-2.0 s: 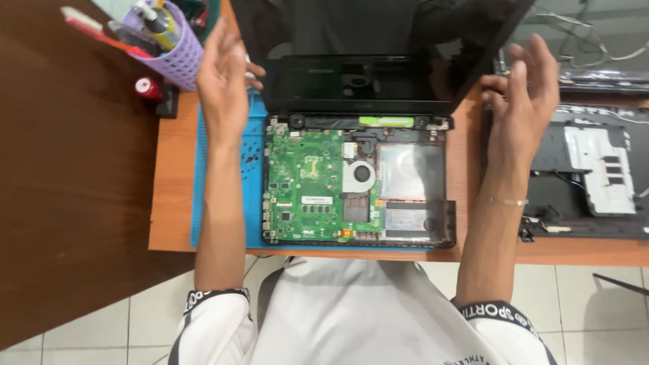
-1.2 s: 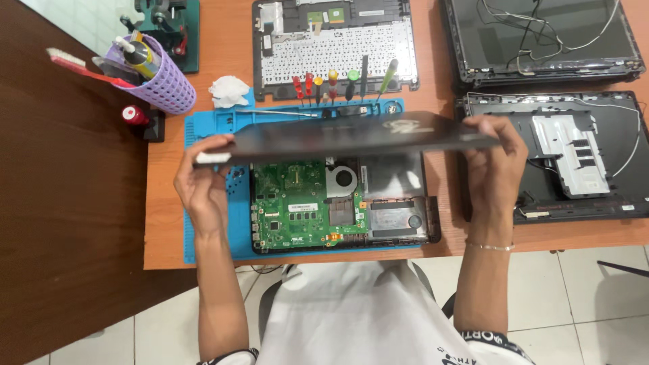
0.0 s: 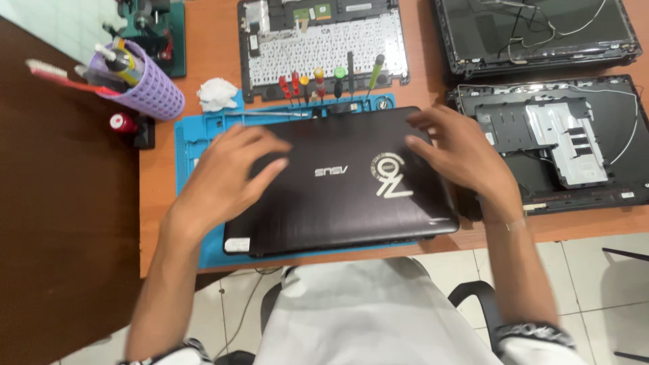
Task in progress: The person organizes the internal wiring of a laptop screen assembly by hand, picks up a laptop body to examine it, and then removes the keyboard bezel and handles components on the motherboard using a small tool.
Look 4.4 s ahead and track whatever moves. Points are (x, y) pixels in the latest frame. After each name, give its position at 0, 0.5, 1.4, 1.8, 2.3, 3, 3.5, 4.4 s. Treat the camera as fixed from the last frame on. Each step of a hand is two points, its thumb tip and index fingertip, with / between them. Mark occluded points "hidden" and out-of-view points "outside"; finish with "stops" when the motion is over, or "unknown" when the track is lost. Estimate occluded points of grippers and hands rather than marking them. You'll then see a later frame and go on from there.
black ASUS laptop screen lid: (340, 180) (340, 180) (340, 180) (340, 180) (340, 180) (334, 181) (330, 161) (330, 62)
lime green screwdriver: (374, 74) (374, 74) (374, 64) (332, 79) (260, 174) (322, 265) (319, 225) (312, 27)
left hand: (280, 168)/(280, 152) (367, 82)/(377, 61) (368, 63)/(370, 44) (297, 68)/(299, 65) (257, 194)/(257, 194) (318, 253)/(304, 238) (315, 198)/(294, 190) (289, 13)/(282, 10)
right hand: (409, 141)/(413, 120) (380, 108)/(376, 96) (381, 105)/(373, 95) (392, 126)/(387, 109) (445, 173)/(445, 143) (454, 194)/(439, 172) (410, 201)/(424, 172) (410, 201)/(424, 172)

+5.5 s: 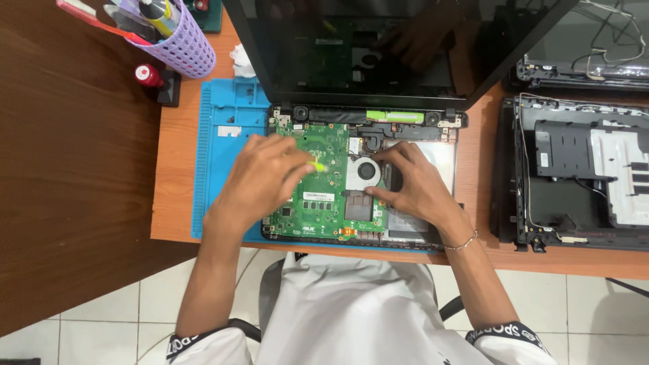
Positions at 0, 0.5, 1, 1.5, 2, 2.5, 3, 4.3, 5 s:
lime green screwdriver: (317, 166) (332, 187) (340, 174) hidden hidden hidden hidden (303, 187) (227, 186)
left hand: (310, 172)/(308, 165) (328, 188)/(322, 190) (330, 189)/(338, 182) (330, 196)/(340, 185) (328, 193)/(331, 189) (326, 198)/(332, 189) (327, 192)/(330, 188) (299, 192)/(292, 190) (216, 199)/(219, 186)
right hand: (368, 194)/(377, 160) (369, 193)/(377, 160) (370, 190)/(376, 158) (382, 172)/(376, 158) (379, 174)/(376, 158) (378, 173)/(375, 157) (378, 176)/(372, 158) (350, 193)/(347, 184) (263, 192)/(255, 161)

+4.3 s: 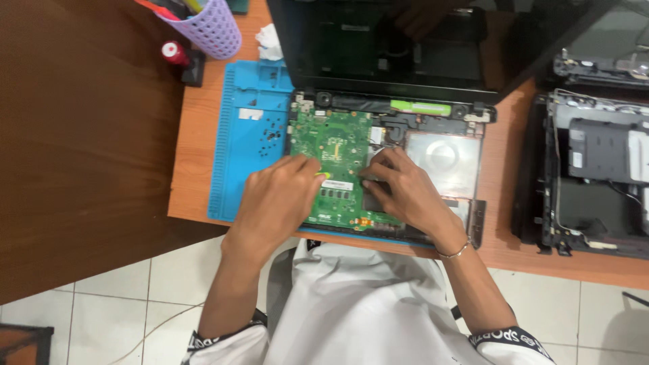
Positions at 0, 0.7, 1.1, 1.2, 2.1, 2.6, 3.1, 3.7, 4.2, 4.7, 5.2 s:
lime green screwdriver: (323, 174) (245, 167) (245, 166) (243, 166) (240, 177) (268, 171) (342, 152) (340, 153) (349, 151) (376, 142) hidden
left hand: (319, 179)/(312, 176) (233, 179)/(237, 167) (235, 177)/(238, 166) (232, 177)/(235, 166) (230, 187)/(234, 176) (262, 178)/(258, 179) (342, 159)/(345, 163) (341, 160)/(347, 166) (350, 155)/(345, 148) (377, 146)/(368, 142) (379, 144)/(373, 142)
right hand: (368, 186)/(366, 176) (281, 177)/(275, 145) (280, 175)/(279, 150) (281, 176)/(280, 150) (282, 175)/(274, 154) (361, 167)/(368, 148) (391, 189)/(405, 153) (391, 189)/(409, 154) (394, 189)/(408, 155) stops

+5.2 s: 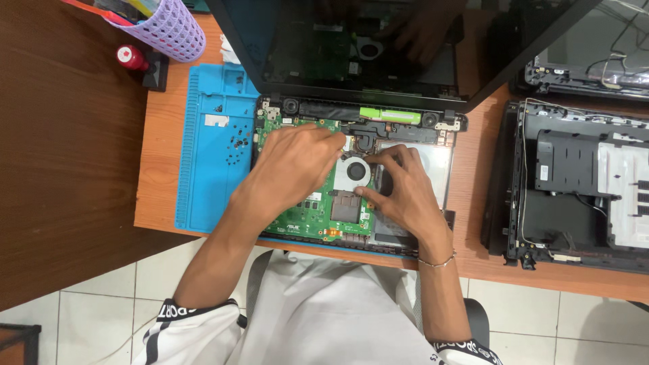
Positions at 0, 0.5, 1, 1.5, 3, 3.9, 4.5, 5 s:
lime green screwdriver: hidden hidden hidden hidden hidden hidden (314, 153) (210, 185)
left hand: (336, 154)/(330, 151) (351, 155)/(357, 145) (361, 145)/(363, 139) (351, 157)/(356, 152) (346, 153)/(349, 140) (340, 153)/(341, 146) (298, 158)/(303, 143) (201, 194)/(204, 184)
right hand: (357, 196)/(368, 161) (358, 194)/(368, 160) (358, 195)/(368, 161) (358, 194)/(371, 162) (358, 194)/(372, 162) (360, 195)/(372, 161) (356, 192)/(369, 158) (272, 187)/(264, 162)

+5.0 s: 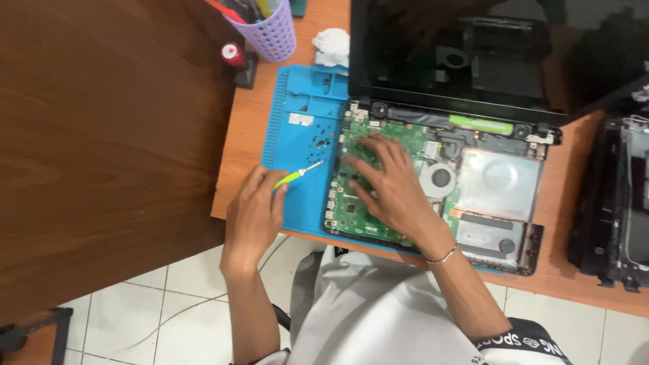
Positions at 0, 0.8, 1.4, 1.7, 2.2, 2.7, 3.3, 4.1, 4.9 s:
lime green screwdriver: (292, 177) (279, 184) (366, 176) (407, 175) (404, 171) (402, 173) (397, 174) (403, 189) (402, 177)
silver laptop cooling fan: (438, 179) (438, 179) (438, 179) (438, 179) (438, 179) (439, 188) (439, 187) (447, 200) (446, 176)
left hand: (284, 185)/(286, 175) (272, 191)/(273, 183) (361, 183)/(363, 184) (402, 182)/(404, 183) (398, 179)/(404, 184) (394, 179)/(403, 187) (393, 178)/(401, 186) (424, 191)/(417, 198) (423, 181)/(413, 178)
right hand: (351, 186)/(347, 160) (330, 187)/(325, 163) (433, 204)/(451, 168) (434, 205)/(452, 168) (439, 206)/(452, 171) (441, 205)/(455, 173) (452, 193)/(456, 170) (459, 182)/(464, 157) (464, 186)/(462, 161)

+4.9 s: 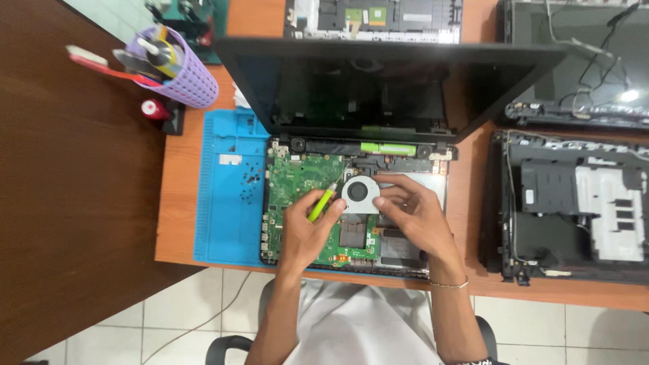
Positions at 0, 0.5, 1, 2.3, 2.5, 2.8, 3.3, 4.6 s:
lime green screwdriver: (324, 201) (314, 162) outside (358, 44) (356, 32) outside (277, 97) (334, 167)
silver laptop cooling fan: (360, 195) (370, 165) outside (386, 50) (389, 45) (389, 45) (389, 45) hidden
left hand: (342, 203)/(337, 199) (341, 165)/(331, 164) outside (359, 48)/(360, 67) (356, 38)/(351, 59) outside (270, 97)/(272, 96) (339, 180)/(337, 166)
right hand: (375, 202)/(372, 179) (400, 169)/(395, 151) outside (404, 57)/(403, 48) (413, 46)/(412, 36) outside/(458, 27) (493, 80)/(501, 95) (358, 182)/(358, 162)

